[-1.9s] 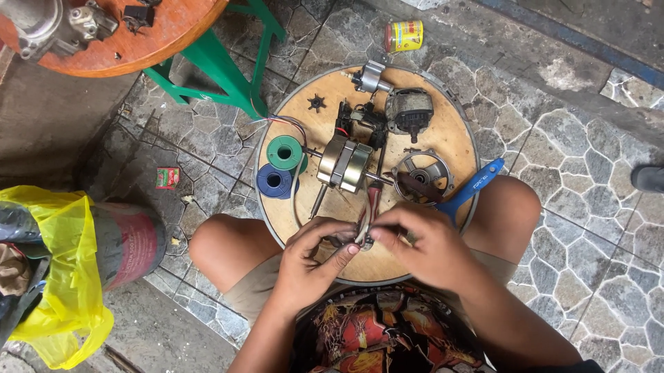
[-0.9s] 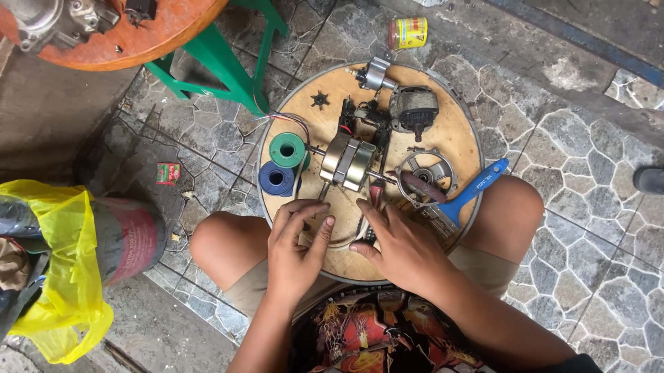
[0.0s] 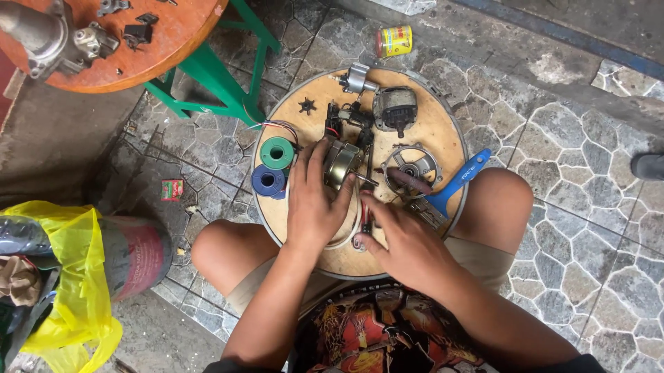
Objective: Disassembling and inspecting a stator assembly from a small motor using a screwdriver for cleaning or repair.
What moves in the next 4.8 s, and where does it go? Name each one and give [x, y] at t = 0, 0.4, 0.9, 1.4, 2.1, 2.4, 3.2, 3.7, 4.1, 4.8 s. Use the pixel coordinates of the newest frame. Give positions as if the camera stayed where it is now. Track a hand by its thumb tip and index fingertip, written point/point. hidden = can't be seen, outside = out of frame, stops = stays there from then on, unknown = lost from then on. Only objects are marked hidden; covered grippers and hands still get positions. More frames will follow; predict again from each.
brass-colored motor end cover: [350, 168] [348, 178] [351, 182] [351, 182] [412, 181] [399, 190] [389, 196] [356, 217] [314, 241] [304, 236]
motor stator assembly with shaft and wires: [333, 162] [330, 172] [333, 170] [329, 171] [340, 174] [340, 177] [350, 167] stops
left hand: [352, 178]/[325, 139] [356, 187]/[326, 152] [330, 178]/[335, 157] [324, 171]/[331, 153] [322, 173]/[331, 156] [323, 181]/[327, 167] [333, 217]/[323, 187] [325, 241]/[322, 210] [287, 228]/[322, 215] [266, 219]/[320, 189]
right hand: [365, 235]/[365, 197] [354, 212]/[356, 155] [348, 206]/[352, 155] [351, 207]/[350, 156] [438, 193]/[412, 155] [439, 185]/[404, 182] [426, 194]/[397, 179] [377, 230]/[375, 188] [353, 303]/[337, 257] [408, 186]/[411, 176]

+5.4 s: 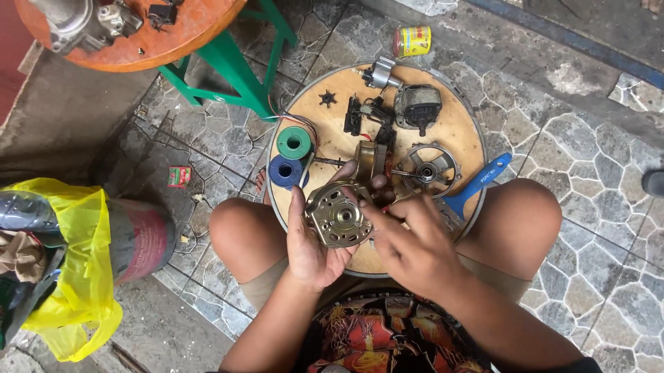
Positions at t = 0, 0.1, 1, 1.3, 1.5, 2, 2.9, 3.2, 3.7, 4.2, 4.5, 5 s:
brass-colored motor end cover: [340, 214] [340, 212] [333, 208] [340, 209] [331, 206] [340, 214] [339, 217] [326, 212] [324, 215] [334, 210] [327, 205] [346, 210]
rolled reddish-gray sandpaper strip: [358, 201] [354, 206] [345, 197] [343, 194] [341, 192] [376, 183] [350, 174] [339, 199] [413, 166] [410, 167] [408, 158] [430, 149]
left hand: [298, 189]/[350, 167] [302, 188]/[346, 165] [305, 187]/[339, 161] [310, 188]/[343, 163] [302, 185]/[337, 159] [309, 187]/[349, 161] [310, 192]/[346, 171] [299, 196]/[328, 173] [291, 198]/[326, 175] [327, 212]/[312, 172] [327, 211]/[309, 173] [361, 215]/[353, 185]
right hand: [387, 224]/[373, 203] [380, 236]/[361, 211] [348, 267]/[355, 203] [350, 250]/[361, 182] [354, 249]/[352, 206] [397, 205]/[386, 177] [350, 259]/[352, 197] [359, 241]/[338, 226] [415, 179]/[414, 157] [412, 183]/[414, 167] [421, 176]/[418, 156] [435, 175]/[440, 151]

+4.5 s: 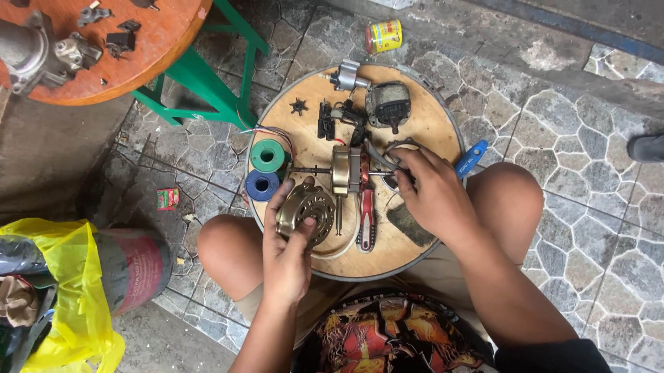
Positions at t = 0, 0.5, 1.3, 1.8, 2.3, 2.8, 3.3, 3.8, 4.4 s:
brass-colored motor end cover: [306, 214] [323, 218] [312, 200] [313, 201] [318, 207] hidden hidden hidden hidden
grimy gray motor housing with black cap: [388, 104] [388, 104] [388, 104] [387, 99] [357, 165] [311, 217] [323, 218] [325, 216] [311, 215]
rolled reddish-gray sandpaper strip: [381, 157] [400, 146] hidden hidden hidden [359, 198] [376, 216] [328, 214] hidden
left hand: [306, 220]/[285, 184] [340, 221]/[327, 191] [322, 235]/[334, 220] [325, 235]/[330, 220] [312, 219]/[302, 179] [277, 197]/[305, 176] [295, 201]/[320, 179] [296, 200]/[322, 189] [289, 202]/[311, 195]
right hand: [397, 174]/[391, 154] [409, 171]/[411, 147] [371, 120]/[409, 70] [370, 109]/[401, 82] [358, 182]/[367, 136] [374, 201]/[368, 168] [379, 233]/[381, 201] [360, 229]/[341, 220] [330, 271]/[328, 224]

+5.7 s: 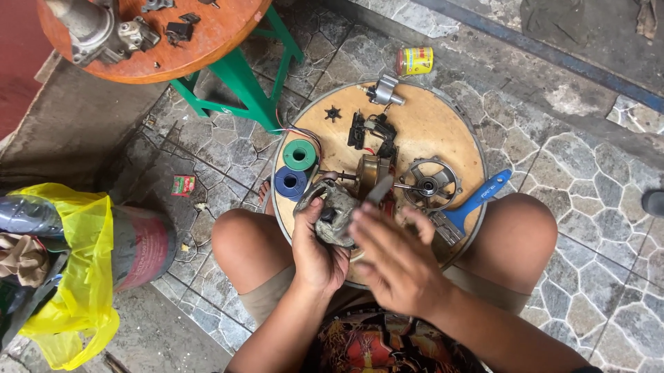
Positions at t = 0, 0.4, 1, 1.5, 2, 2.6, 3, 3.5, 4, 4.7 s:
grimy gray motor housing with black cap: [334, 212] [334, 215] [337, 214] [336, 211] [335, 211] [347, 225] [346, 226] [356, 212] [354, 220] [341, 228]
rolled reddish-gray sandpaper strip: [379, 193] [377, 206] hidden hidden [379, 210] [372, 199] [368, 193] [362, 185] [363, 211] hidden
left hand: [317, 202]/[333, 187] [316, 204]/[332, 182] [321, 202]/[340, 185] [320, 201]/[337, 184] [318, 201]/[334, 180] [325, 217]/[349, 186] [315, 213]/[345, 185] [328, 200]/[338, 171] [330, 204]/[340, 175] [313, 213]/[335, 185]
right hand: [356, 265]/[357, 231] [352, 277]/[347, 249] [360, 253]/[360, 219] [351, 264]/[353, 234] [351, 275]/[344, 250] [370, 262]/[356, 227] [377, 267]/[363, 233] [379, 224]/[373, 187] [373, 240]/[375, 215] [374, 257]/[372, 231]

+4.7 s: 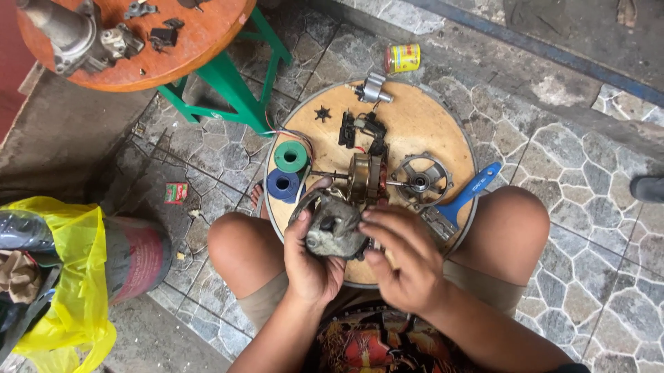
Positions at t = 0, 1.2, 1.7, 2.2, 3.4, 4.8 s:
left hand: [306, 213]/[326, 185] [293, 216]/[320, 192] [292, 212]/[320, 194] [295, 213]/[321, 191] stops
right hand: [367, 254]/[364, 228] [346, 268]/[345, 235] [343, 275]/[340, 244] [347, 276]/[344, 248] [353, 253]/[352, 226] [353, 259]/[354, 228]

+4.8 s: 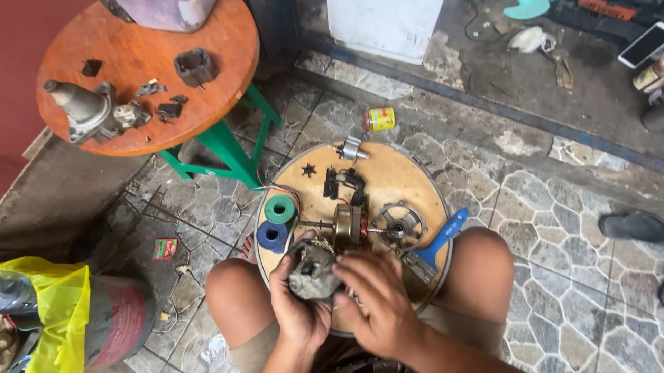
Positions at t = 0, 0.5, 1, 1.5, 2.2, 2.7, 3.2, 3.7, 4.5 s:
grimy gray motor housing with black cap: [313, 270] [313, 268] [317, 261] [317, 262] [315, 264] [331, 266] [345, 218] [323, 216] [322, 218]
rolled reddish-gray sandpaper strip: hidden hidden hidden [357, 239] [354, 251] [351, 260] [360, 213] hidden hidden
left hand: [287, 259]/[309, 237] [287, 256]/[311, 235] [291, 250]/[313, 231] [290, 251]/[313, 229] [288, 253]/[314, 233] [301, 242]/[340, 223] [325, 190]/[353, 178] [306, 204]/[329, 179] [305, 205]/[329, 182]
right hand: [337, 298]/[337, 269] [335, 309]/[335, 276] [339, 307]/[334, 279] [341, 301]/[337, 278] [336, 302]/[331, 280] [367, 269]/[357, 258] [374, 217]/[366, 205] [343, 243]/[348, 221] [336, 260]/[335, 234]

